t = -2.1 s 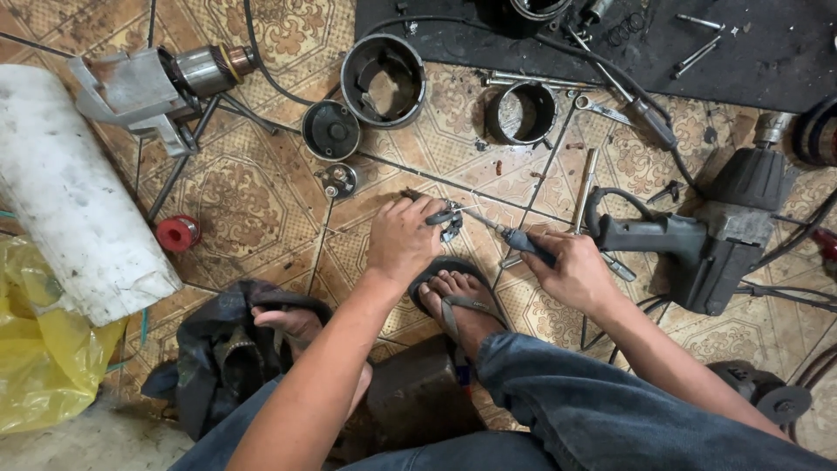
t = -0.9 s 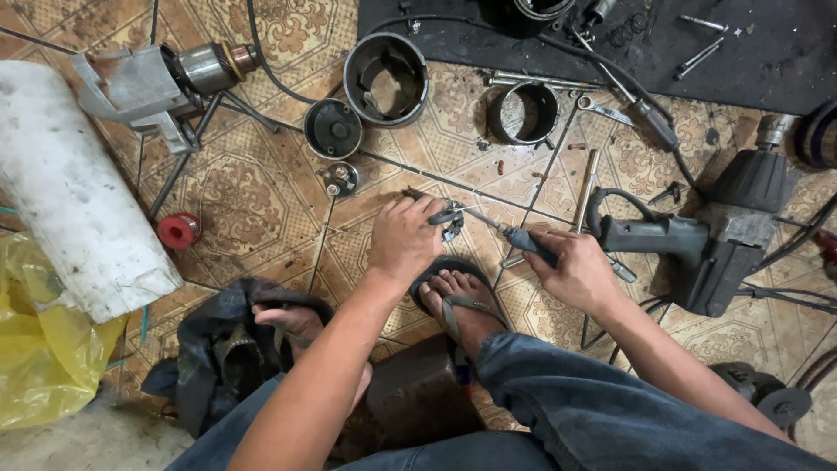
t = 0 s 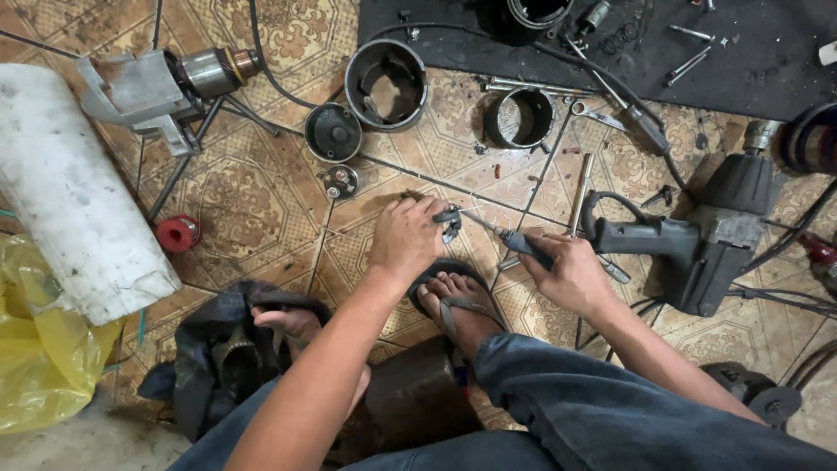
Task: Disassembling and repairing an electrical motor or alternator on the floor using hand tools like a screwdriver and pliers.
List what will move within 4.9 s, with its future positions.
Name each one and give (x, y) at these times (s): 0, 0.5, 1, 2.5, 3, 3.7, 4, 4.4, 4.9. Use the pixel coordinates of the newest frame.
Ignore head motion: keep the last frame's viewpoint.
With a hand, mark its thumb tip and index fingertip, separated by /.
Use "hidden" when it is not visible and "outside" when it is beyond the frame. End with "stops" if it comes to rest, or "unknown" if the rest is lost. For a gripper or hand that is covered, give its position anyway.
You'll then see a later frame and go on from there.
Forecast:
right hand: (523, 263)/(521, 242) (524, 262)/(522, 243) (530, 259)/(528, 239) (534, 252)/(531, 234) stops

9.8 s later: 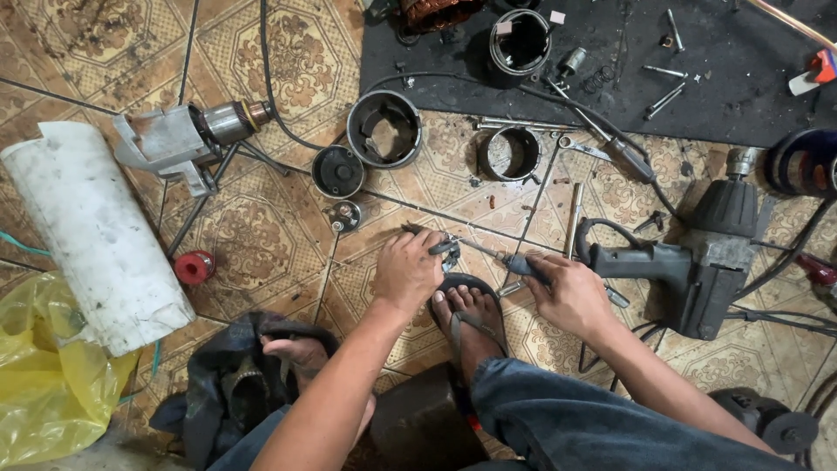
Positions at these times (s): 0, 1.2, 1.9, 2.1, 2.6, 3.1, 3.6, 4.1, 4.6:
blue-handled soldering iron: (521, 264) (621, 245) (593, 207) (560, 173) (532, 161) stops
right hand: (529, 282)/(526, 266) (622, 269)/(629, 235) (589, 232)/(600, 212) (554, 195)/(565, 171) (537, 184)/(541, 153) (483, 309)/(481, 303) (445, 343)/(436, 336) stops

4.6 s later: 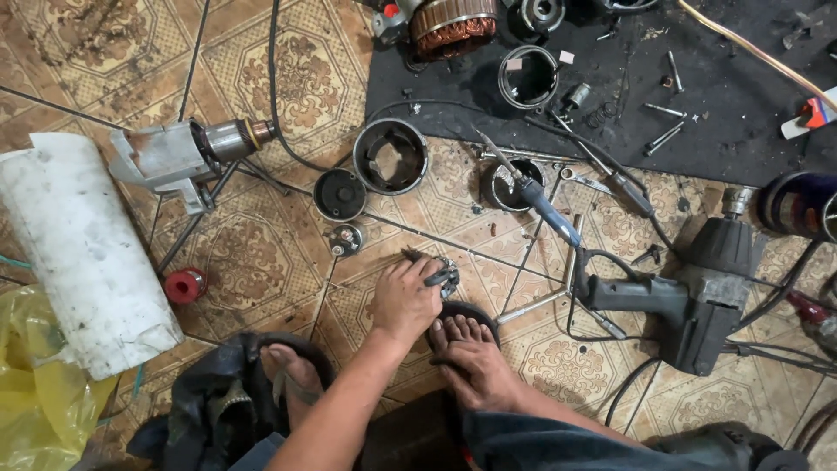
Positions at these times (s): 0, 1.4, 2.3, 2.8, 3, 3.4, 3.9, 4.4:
black-handled scissors: (433, 273) (431, 274) (515, 330) (610, 353) (605, 363) (585, 388) (648, 424) (609, 365)
round brush holder plate: (446, 279) (446, 279) (446, 279) (446, 279) (446, 279) (446, 286) (467, 305) (305, 344)
left hand: (432, 283)/(437, 264) (433, 277)/(436, 267) (482, 395)/(513, 343) (455, 322)/(445, 284) (441, 312)/(421, 256) (447, 312)/(432, 255) (472, 335)/(452, 273) (348, 375)/(279, 317)
right hand: (446, 371)/(439, 368) (447, 373)/(438, 368) (517, 355)/(514, 322) (593, 339)/(598, 341) (606, 362)/(600, 361) (579, 393)/(589, 381) (656, 427)/(665, 440) (618, 398)/(622, 390)

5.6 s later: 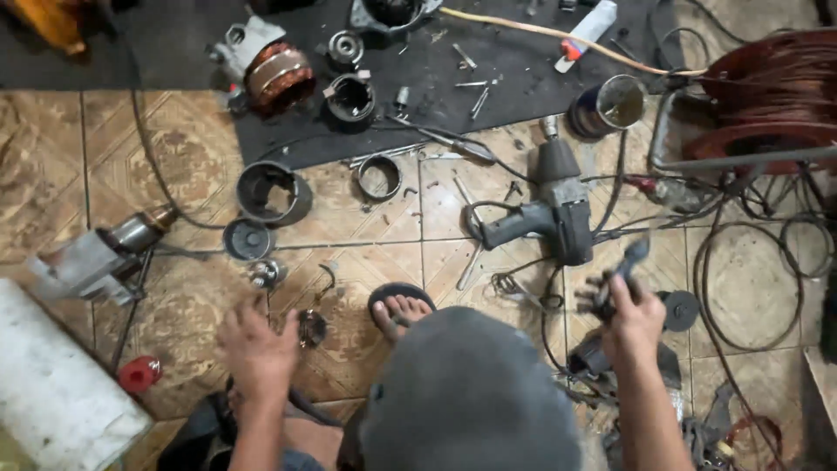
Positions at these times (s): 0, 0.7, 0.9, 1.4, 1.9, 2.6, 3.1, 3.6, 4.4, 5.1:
blue-handled soldering iron: (625, 270) (610, 292) (585, 274) (585, 274) (585, 274) (585, 274) (585, 274) (585, 274) hidden hidden
starter armature in silver housing: (105, 258) (105, 258) (105, 258) (105, 258) (130, 251) (109, 251) (156, 188) (270, 187) (246, 205) (256, 192)
left hand: (294, 314)/(252, 302) (279, 226)/(262, 216) (262, 147)/(241, 124) (118, 185)/(109, 198) (146, 282)/(88, 239) (139, 280)/(91, 245) (222, 227)/(153, 167) (315, 199)/(245, 166) (308, 209)/(239, 174) (297, 211)/(226, 177)
right hand: (618, 281)/(612, 272) (596, 309)/(619, 322) (594, 275)/(598, 279) (471, 215)/(471, 204) (477, 279)/(477, 268) (335, 213)/(329, 202) (402, 211)/(398, 200) (476, 245)/(475, 230) (237, 173)/(269, 170) (187, 174)/(280, 157)

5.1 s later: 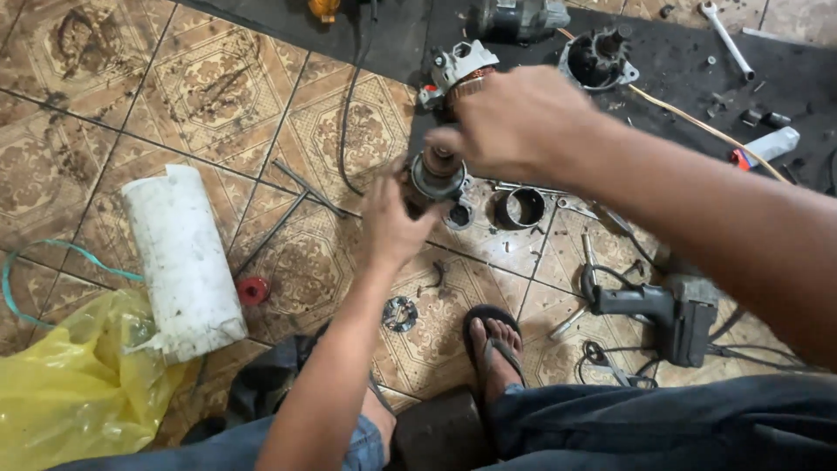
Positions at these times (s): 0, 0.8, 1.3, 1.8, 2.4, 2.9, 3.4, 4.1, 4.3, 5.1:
round brush holder plate: (399, 314) (404, 309) (398, 313) (402, 312) (404, 313) (402, 312) (411, 293) (494, 294) (497, 301) (561, 404)
black cylindrical field housing with brushes: (528, 127) (528, 127) (528, 127) (528, 127) (565, 147) (503, 278) (489, 273) (489, 273) (489, 273) hidden
left hand: (455, 203)/(409, 153) (408, 318)/(386, 282) (410, 337)/(383, 292) (411, 340)/(385, 297) (413, 337)/(385, 295) (411, 335)/(392, 296) (439, 305)/(398, 285) (492, 302)/(488, 291) (486, 304)/(490, 295) (518, 446)/(584, 388)
right hand: (428, 139)/(500, 152) (674, 419)/(670, 416) (574, 311)/(575, 310) (563, 148)/(579, 131) (591, 140)/(596, 131) (516, 284)/(519, 276) (519, 295)/(522, 253) (611, 392)/(624, 373) (618, 386)/(629, 374) unknown

